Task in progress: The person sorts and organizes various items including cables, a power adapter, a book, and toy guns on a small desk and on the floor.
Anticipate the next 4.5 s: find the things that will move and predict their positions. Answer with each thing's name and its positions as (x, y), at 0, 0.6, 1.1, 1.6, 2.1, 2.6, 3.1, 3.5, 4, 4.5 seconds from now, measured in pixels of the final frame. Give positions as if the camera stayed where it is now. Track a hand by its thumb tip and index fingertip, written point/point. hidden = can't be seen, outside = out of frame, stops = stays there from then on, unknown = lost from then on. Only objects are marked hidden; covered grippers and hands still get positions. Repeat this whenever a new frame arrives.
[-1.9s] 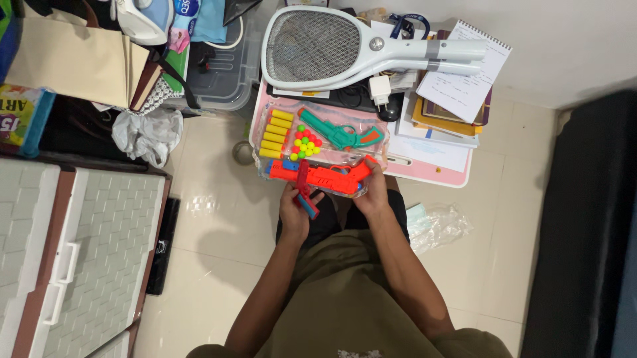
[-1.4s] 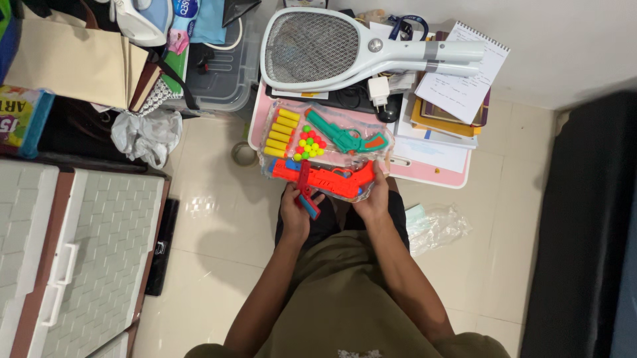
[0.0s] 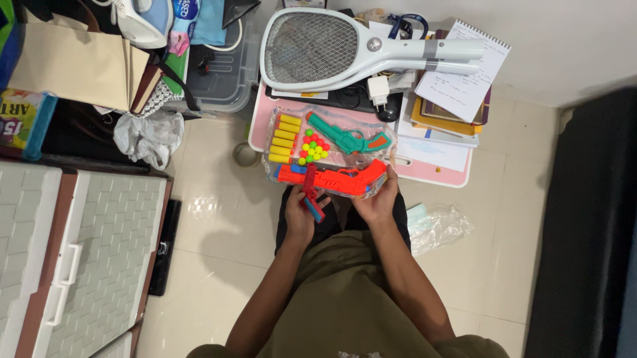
clear toy gun set package: (329, 152) (329, 153) (331, 155) (330, 151) (331, 151) (332, 149) (334, 148) (336, 147) (337, 151) (343, 160)
small red and blue toy pistol: (310, 194) (307, 195) (312, 197) (314, 195) (302, 190) (300, 185) (315, 188) (312, 184) (320, 147) (225, 155)
left hand: (302, 193)/(308, 182) (298, 194)/(305, 185) (301, 196)/(309, 188) (305, 194)/(310, 187) (294, 193)/(299, 184) (292, 190)/(293, 184) (308, 195)/(311, 189) (307, 189)/(309, 186) (313, 149)/(306, 142) (287, 154)/(278, 153)
right hand: (391, 165)/(372, 160) (393, 167)/(355, 150) (396, 167)/(354, 152) (394, 152)/(366, 154) (376, 176)/(370, 168) (379, 178)/(382, 167) (379, 175)/(387, 166) (383, 175)/(388, 177) (384, 175)/(390, 176) (396, 173)/(397, 176)

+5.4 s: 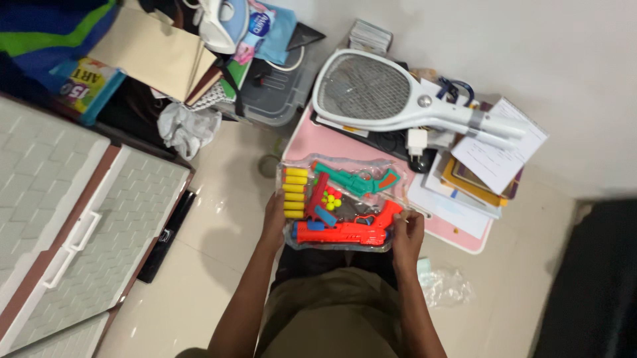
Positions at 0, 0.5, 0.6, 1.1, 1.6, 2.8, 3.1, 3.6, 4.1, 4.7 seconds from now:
clear toy gun set package: (341, 205) (292, 163) (297, 163) (306, 175) (217, 140) outside (61, 28) (61, 28) (61, 28) hidden
roll of brown tape: (269, 166) (269, 166) (269, 166) (269, 166) (269, 166) (269, 166) (269, 166) (271, 167) (265, 205) (318, 145)
left hand: (281, 190)/(293, 189) (222, 175)/(240, 168) (227, 173)/(244, 166) (220, 185)/(239, 172) (135, 175)/(157, 144) (82, 52)/(83, 53) (229, 133)/(227, 131) (282, 184)/(282, 175) (269, 214)/(269, 206) (326, 164)/(334, 154)
right hand: (397, 214)/(402, 217) (362, 158)/(367, 157) (369, 159)/(374, 158) (366, 206)/(363, 176) (292, 163)/(284, 131) (162, 77)/(166, 64) (267, 139)/(263, 131) (344, 207)/(339, 200) (359, 203)/(354, 197) (372, 217)/(367, 209)

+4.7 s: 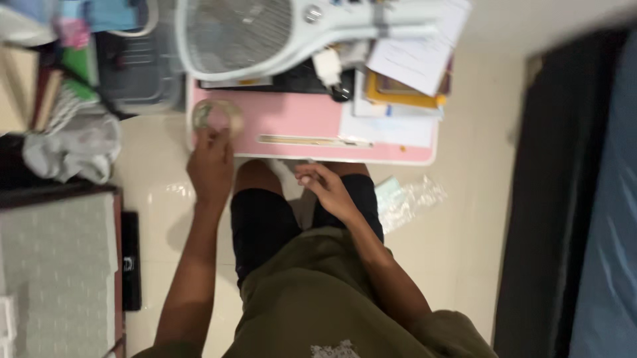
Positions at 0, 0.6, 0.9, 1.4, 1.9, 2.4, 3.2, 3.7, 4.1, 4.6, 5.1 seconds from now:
folded white printed document: hidden hidden hidden hidden hidden hidden (293, 211) (285, 151) (269, 147) (287, 135) (286, 140)
small yellow and green card: (196, 126) (196, 126) (196, 126) (196, 126) (196, 126) (196, 176) hidden hidden hidden hidden hidden
left hand: (228, 144)/(230, 129) (237, 173)/(230, 161) (227, 177)/(227, 170) (208, 150)/(197, 135) (217, 142)/(209, 131) (216, 174)/(203, 162) (232, 200)/(213, 188) (233, 216)/(220, 205) (241, 231)/(227, 217) (241, 237)/(231, 222) (243, 236)/(231, 221)
right hand: (307, 178)/(300, 170) (375, 191)/(394, 171) (374, 180)/(399, 169) (308, 135)/(321, 124) (281, 157)/(289, 144) (276, 162)/(280, 148) (313, 212)/(313, 208) (309, 154)/(317, 136) (299, 161)/(289, 157) (305, 166)/(291, 152) (305, 148)/(317, 109)

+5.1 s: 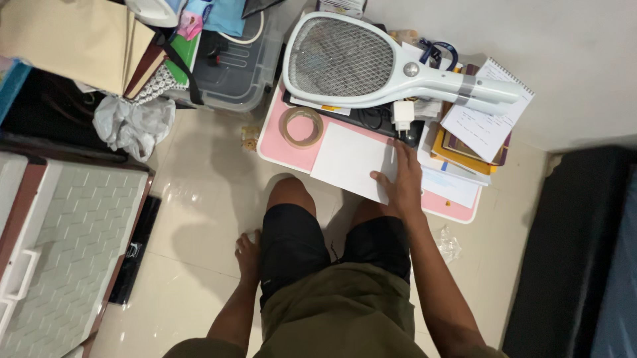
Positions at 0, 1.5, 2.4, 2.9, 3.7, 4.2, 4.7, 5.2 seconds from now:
folded white printed document: (356, 162) (350, 181) (365, 219) (380, 196) (368, 196) (370, 193) (356, 192) (361, 166)
small yellow and green card: hidden (321, 245) (357, 265) (340, 266) (317, 268) (329, 271) (354, 251) (363, 226)
left hand: (264, 246)/(255, 229) (322, 219)/(330, 218) (370, 236)/(371, 232) (313, 205)/(311, 204) (331, 259)/(327, 248) (342, 257)/(340, 244) (363, 218)/(364, 216) (367, 215)/(367, 209)
right hand: (372, 174)/(395, 143) (391, 208)/(392, 198) (382, 252)/(390, 230) (449, 238)/(464, 224) (451, 190)/(463, 174) (451, 191)/(465, 174) (378, 235)/(373, 226) (373, 206)/(372, 188)

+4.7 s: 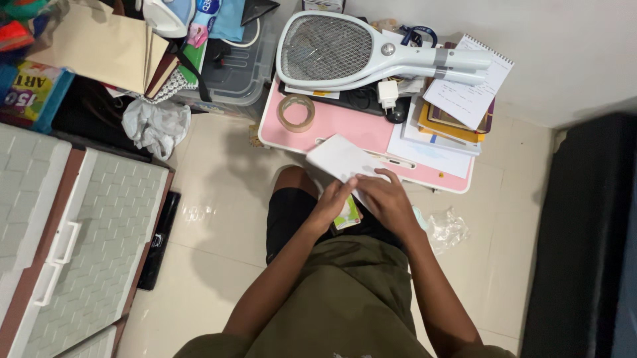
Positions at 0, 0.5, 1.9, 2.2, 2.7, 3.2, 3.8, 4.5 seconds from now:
folded white printed document: (346, 162) (352, 142) (351, 136) stops
small yellow and green card: (346, 214) (358, 197) (344, 135) stops
small clear packet with gold item: (255, 136) (255, 136) (255, 136) (251, 157) (253, 159) (256, 161) (258, 163) (263, 164)
left hand: (351, 182)/(356, 184) (360, 185)/(361, 182) (278, 167)/(267, 147) (268, 180)/(255, 169) (267, 175)/(244, 163) (257, 173)/(240, 160) (258, 186)/(251, 160) (262, 191)/(260, 170)
right hand: (364, 193)/(357, 183) (364, 175)/(362, 159) (355, 142)/(350, 130) (344, 136)/(339, 128) (337, 156)/(328, 149) (340, 161)/(333, 154) (337, 152)/(330, 145) (342, 156)/(334, 149)

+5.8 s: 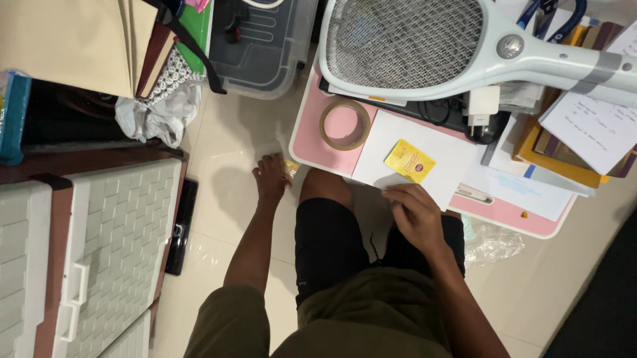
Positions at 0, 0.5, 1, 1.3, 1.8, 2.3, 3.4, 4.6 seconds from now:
small clear packet with gold item: (290, 167) (283, 165) (283, 166) (283, 164) (283, 170) (283, 172) (281, 173) (276, 172)
right hand: (395, 201)/(387, 192) (392, 200)/(384, 194) (393, 203)/(384, 195) (378, 211)/(367, 201) (347, 238)/(338, 234) (366, 223)/(355, 216) (359, 223)/(349, 216) (359, 225)/(348, 217)

